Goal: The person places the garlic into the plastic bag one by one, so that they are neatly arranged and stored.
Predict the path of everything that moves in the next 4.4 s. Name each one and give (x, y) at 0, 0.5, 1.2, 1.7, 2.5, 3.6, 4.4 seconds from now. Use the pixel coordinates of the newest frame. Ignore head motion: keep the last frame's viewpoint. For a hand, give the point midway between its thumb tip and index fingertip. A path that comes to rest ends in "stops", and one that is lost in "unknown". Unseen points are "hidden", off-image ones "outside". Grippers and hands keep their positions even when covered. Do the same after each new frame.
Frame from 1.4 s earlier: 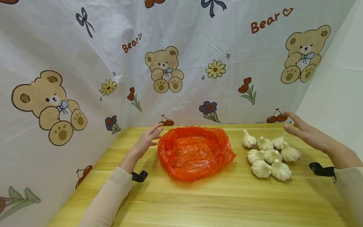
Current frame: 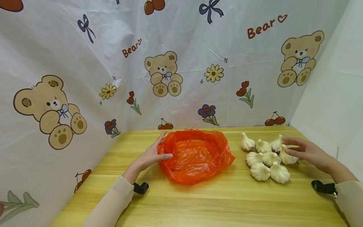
white garlic bulb: (288, 156) (289, 157) (289, 157) (290, 156) (283, 146) (264, 136) (242, 127)
right hand: (289, 146) (290, 153) (290, 155) (291, 154) (286, 144) (263, 135) (242, 127)

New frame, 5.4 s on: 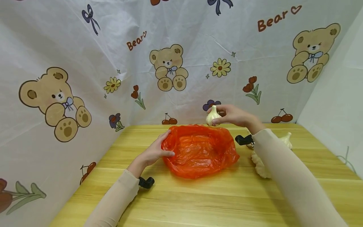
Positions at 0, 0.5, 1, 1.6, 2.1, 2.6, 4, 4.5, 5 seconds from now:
white garlic bulb: (213, 117) (200, 119) (192, 123) (187, 132) (186, 135) stops
right hand: (212, 119) (199, 120) (191, 124) (186, 131) (186, 134) (186, 135) (190, 129) (193, 136) (204, 143)

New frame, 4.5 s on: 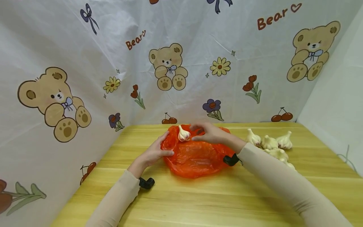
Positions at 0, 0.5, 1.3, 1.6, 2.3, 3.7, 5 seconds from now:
right hand: (193, 136) (204, 143) (224, 154) (239, 152) (267, 151) (286, 166) (290, 169)

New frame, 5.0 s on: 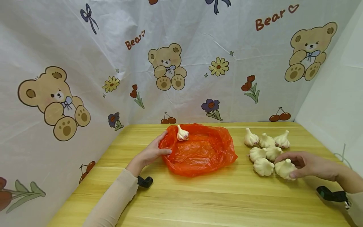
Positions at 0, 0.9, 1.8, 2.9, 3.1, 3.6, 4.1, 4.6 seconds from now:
white garlic bulb: (285, 169) (277, 154) (249, 141) (212, 129) (207, 127) (198, 124) (195, 128) (196, 132)
right hand: (287, 168) (279, 152) (250, 140) (211, 129) (207, 126) (198, 123) (195, 129) (197, 132)

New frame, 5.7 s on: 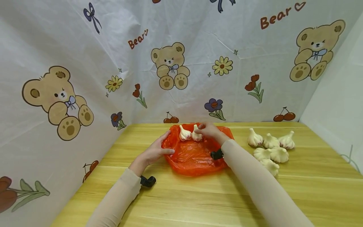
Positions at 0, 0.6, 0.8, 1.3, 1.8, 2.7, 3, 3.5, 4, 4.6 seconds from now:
right hand: (200, 131) (198, 129) (199, 130) (204, 134) (217, 137) (243, 149) (254, 153) (270, 160) (270, 165) (268, 171)

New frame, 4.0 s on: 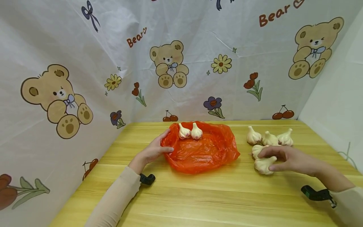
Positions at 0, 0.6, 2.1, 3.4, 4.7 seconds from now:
white garlic bulb: (264, 166) (265, 169) (254, 155) (220, 129) (208, 129)
right hand: (268, 162) (266, 169) (253, 154) (218, 128) (208, 128)

